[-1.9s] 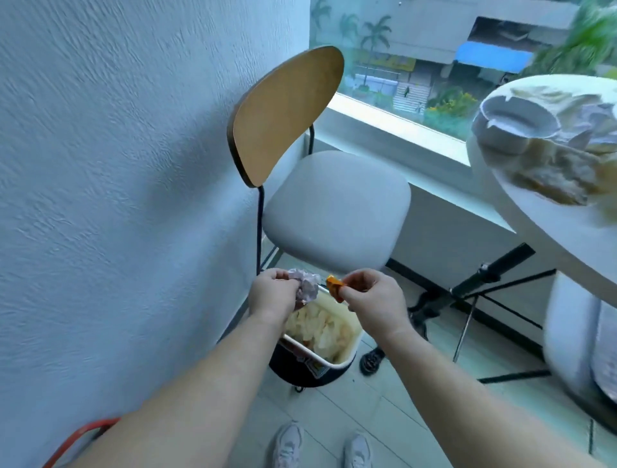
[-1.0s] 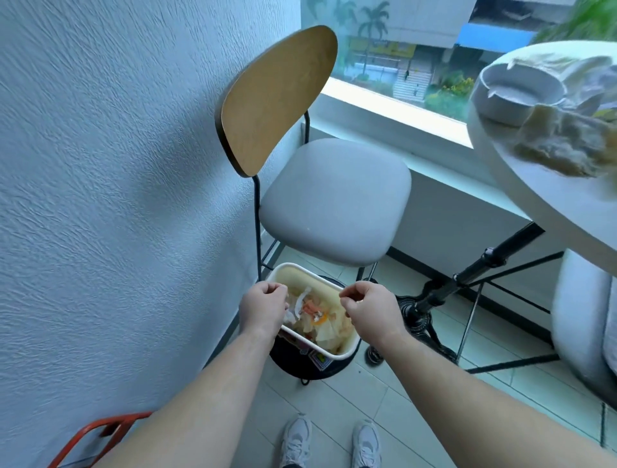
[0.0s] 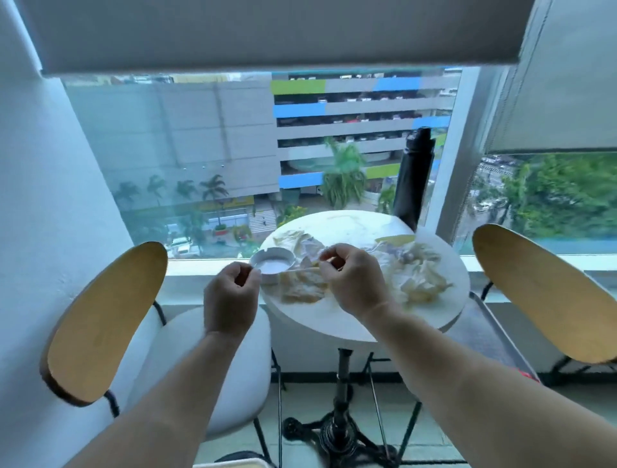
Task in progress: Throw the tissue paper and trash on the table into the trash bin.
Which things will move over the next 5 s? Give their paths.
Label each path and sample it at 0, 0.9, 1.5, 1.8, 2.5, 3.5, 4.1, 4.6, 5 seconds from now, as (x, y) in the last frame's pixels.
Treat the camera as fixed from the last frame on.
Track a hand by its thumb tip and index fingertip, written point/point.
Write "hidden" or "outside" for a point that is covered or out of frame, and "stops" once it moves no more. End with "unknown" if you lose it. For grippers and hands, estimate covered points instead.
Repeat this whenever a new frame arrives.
crumpled white tissue: (386, 259) (370, 272) (360, 242) (355, 229) (266, 242) outside outside stops
crumpled tissue and white paper: (415, 254) (394, 261) (391, 236) (396, 226) (333, 225) (203, 461) outside stops
left hand: (253, 273)/(259, 280) (392, 275)/(392, 259) (356, 230)/(368, 224) (350, 217)/(364, 213) (267, 231)/(257, 229) outside outside outside (105, 383)/(118, 385)
right hand: (326, 263)/(321, 264) (405, 238)/(408, 240) (407, 241)/(410, 239) (416, 223)/(409, 214) (337, 226)/(349, 215) (213, 465)/(211, 455) outside (208, 433)/(198, 439) (206, 352)/(200, 352)

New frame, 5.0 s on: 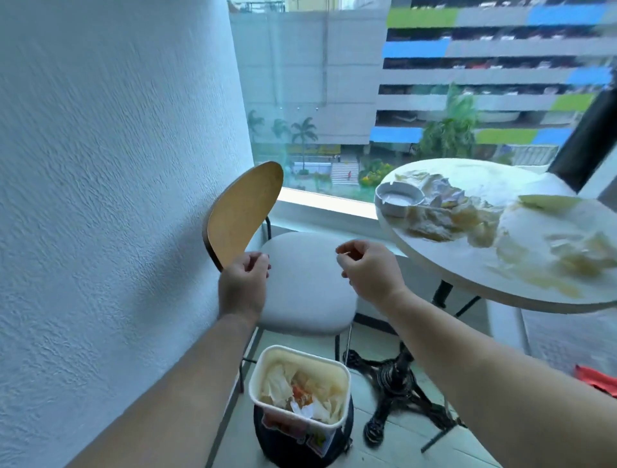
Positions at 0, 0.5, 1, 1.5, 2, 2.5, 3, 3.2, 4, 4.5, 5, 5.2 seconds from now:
brown-stained tissue wad: (431, 222) (431, 222) (431, 222) (443, 220) (449, 210) (451, 192) (418, 178) (383, 188) (288, 327) (286, 377) (285, 387) (285, 387)
yellow-stained tissue wad: (477, 219) (477, 219) (477, 219) (468, 214) (490, 195) (498, 191) (497, 161) (454, 168) (316, 320) (318, 378) (322, 399) (322, 399)
left hand: (263, 255)/(271, 261) (352, 196)/(357, 195) (447, 175)/(449, 169) (448, 228)/(461, 194) (446, 203)/(446, 198) (452, 186)/(447, 186) (410, 169)/(405, 164) (375, 183)/(373, 182) (283, 327)/(275, 328) (287, 388)/(285, 378) (268, 366)/(272, 363) (271, 331)/(270, 326)
right hand: (341, 255)/(335, 254) (439, 196)/(431, 189) (526, 184)/(520, 176) (485, 217)/(466, 213) (505, 193)/(492, 174) (520, 189)/(515, 198) (496, 147)/(495, 158) (454, 160)/(467, 173) (321, 316)/(318, 313) (325, 383)/(322, 373) (334, 357)/(325, 354) (335, 329)/(327, 325)

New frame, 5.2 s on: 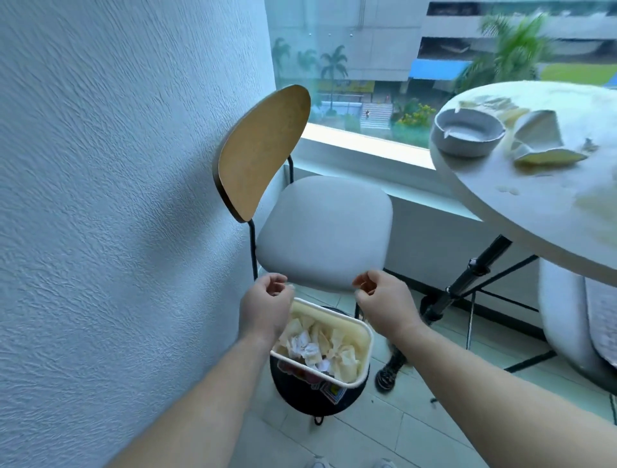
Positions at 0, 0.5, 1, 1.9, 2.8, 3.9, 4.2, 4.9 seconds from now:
crumpled damp tissue: outside outside outside outside outside outside (522, 130) (335, 290)
small stained tissue: (490, 104) (490, 104) (490, 104) (490, 104) (514, 118) (544, 63) (426, 126) (299, 289)
left hand: (289, 287)/(289, 283) (345, 157)/(347, 155) (540, 122)/(534, 124) (603, 145)/(608, 149) (505, 106)/(505, 109) (514, 90)/(530, 61) (410, 129)/(397, 122) (291, 297)/(293, 291)
right hand: (363, 291)/(354, 286) (449, 183)/(436, 172) outside outside outside outside (533, 132)/(542, 116) (340, 293)/(337, 285)

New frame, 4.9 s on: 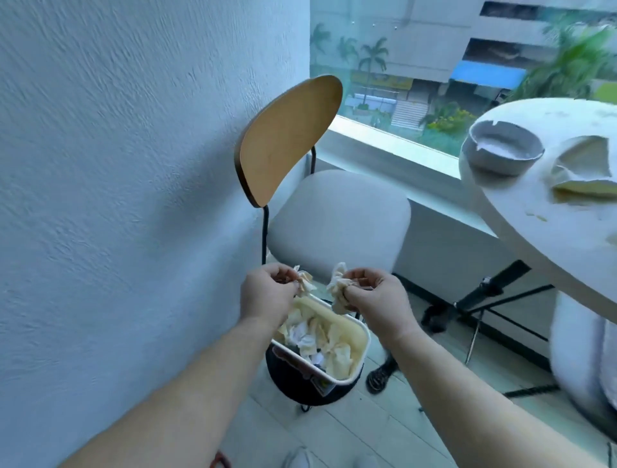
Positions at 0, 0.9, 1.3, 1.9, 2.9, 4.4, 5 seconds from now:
crumpled damp tissue: (339, 288) (332, 355) (332, 355) (332, 355) hidden hidden hidden
small stained tissue: (304, 281) (290, 330) (300, 337) (300, 337) hidden hidden hidden
folded white paper piece: (585, 168) (585, 168) (585, 168) (585, 168) (585, 168) outside (376, 131)
folded white paper piece: outside outside outside outside outside outside (489, 126)
left hand: (295, 287)/(298, 282) (291, 330)/(292, 320) (294, 283)/(290, 264) (364, 161)/(361, 142) outside outside (365, 146)/(358, 138)
right hand: (344, 291)/(342, 283) (347, 323)/(341, 321) (358, 283)/(353, 270) (504, 177)/(506, 151) outside outside (498, 140)/(516, 110)

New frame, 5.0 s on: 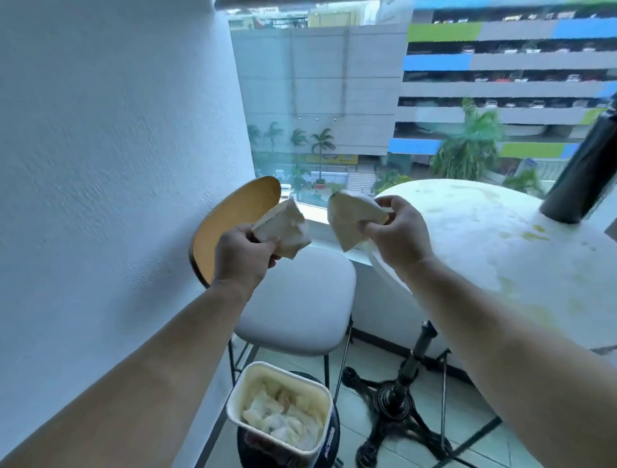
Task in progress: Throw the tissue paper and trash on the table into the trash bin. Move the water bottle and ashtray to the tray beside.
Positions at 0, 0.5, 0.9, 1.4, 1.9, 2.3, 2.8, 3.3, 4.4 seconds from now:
folded white paper piece: (282, 228) (244, 339) (259, 389) (260, 409) (260, 409) (260, 409) hidden hidden hidden
folded white paper piece: (353, 217) (285, 332) (299, 386) (302, 409) (302, 409) (302, 409) hidden hidden hidden
black water bottle: (585, 166) (585, 166) (585, 166) (585, 166) (585, 166) (585, 166) (585, 166) (585, 166) outside
left hand: (278, 238)/(272, 233) (231, 363)/(237, 359) (246, 411)/(251, 406) (240, 391)/(247, 416) (229, 347)/(234, 367) (284, 259)/(291, 265) (444, 197)/(444, 203) (494, 175)/(489, 201) (590, 176)/(582, 171)
right hand: (363, 224)/(370, 204) (292, 335)/(298, 315) (309, 384)/(307, 365) (305, 379)/(303, 379) (302, 339)/(301, 355) (377, 255)/(373, 263) (566, 211)/(558, 216) (614, 193)/(597, 216) outside

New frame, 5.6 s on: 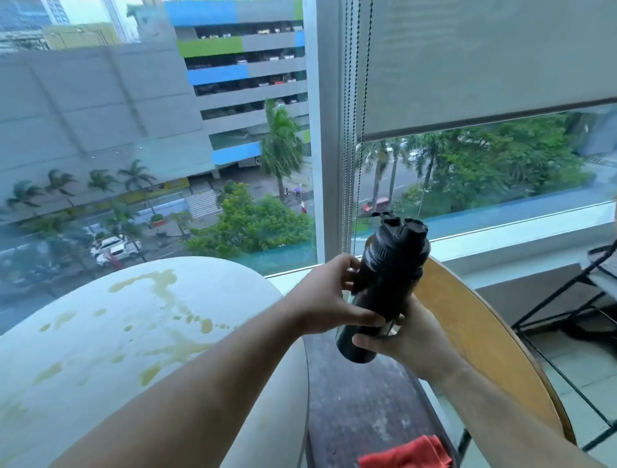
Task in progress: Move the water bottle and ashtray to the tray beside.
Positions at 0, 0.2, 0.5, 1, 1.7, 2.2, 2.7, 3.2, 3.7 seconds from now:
black water bottle: (383, 288) (375, 313) (376, 341) (380, 349) (379, 305) (377, 297) stops
left hand: (381, 323)/(367, 275) (354, 297)/(335, 277) (309, 274)/(288, 282) (293, 279)/(273, 283) (295, 276)/(273, 280) (296, 278)/(273, 280) (294, 277)/(274, 280) (296, 277)/(283, 283) (231, 262)/(228, 271)
right hand: (360, 346)/(373, 295) (360, 363)/(371, 322) (365, 379)/(376, 346) (368, 382)/(380, 359) (370, 335)/(379, 321) (369, 324)/(379, 314) (373, 330)/(383, 318) (359, 332)/(368, 320) (310, 268)/(307, 272)

